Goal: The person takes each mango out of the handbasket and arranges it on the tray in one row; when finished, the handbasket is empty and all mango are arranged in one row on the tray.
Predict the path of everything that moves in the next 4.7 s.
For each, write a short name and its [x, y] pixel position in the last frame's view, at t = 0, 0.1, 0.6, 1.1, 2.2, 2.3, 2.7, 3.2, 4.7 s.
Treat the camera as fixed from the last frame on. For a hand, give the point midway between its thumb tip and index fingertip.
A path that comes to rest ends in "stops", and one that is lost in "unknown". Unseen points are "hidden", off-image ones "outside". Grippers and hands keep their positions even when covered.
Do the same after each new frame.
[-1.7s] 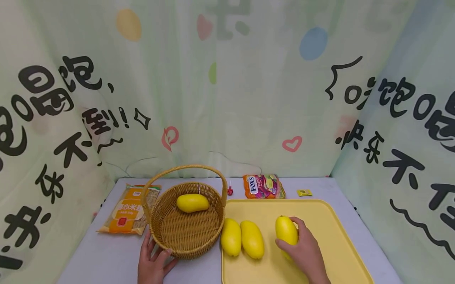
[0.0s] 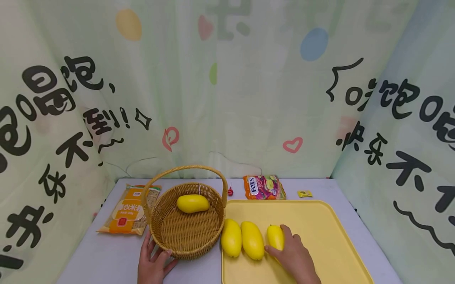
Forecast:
right hand: [277, 234] [278, 234] [279, 232] [283, 232] [269, 234] [264, 233] [229, 224] [204, 216] [194, 213]

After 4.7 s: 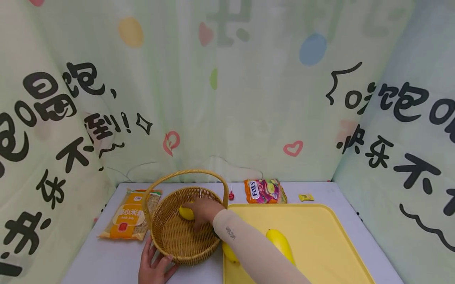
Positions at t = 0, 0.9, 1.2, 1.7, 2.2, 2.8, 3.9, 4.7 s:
yellow mango: [192, 211] [195, 222] [196, 224] [198, 223] [196, 223] [193, 226] [227, 226] [264, 232]
right hand: [195, 217] [197, 223] [197, 225] [197, 222] [196, 220] [192, 221] [228, 214] [265, 218]

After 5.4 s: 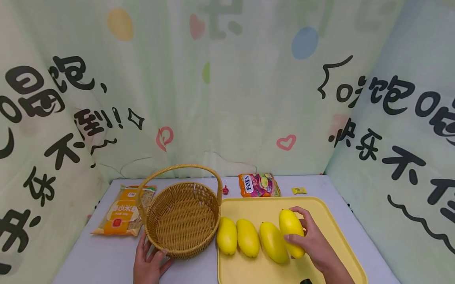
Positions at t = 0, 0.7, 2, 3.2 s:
right hand: [292, 218] [297, 224] [294, 230] [296, 234]

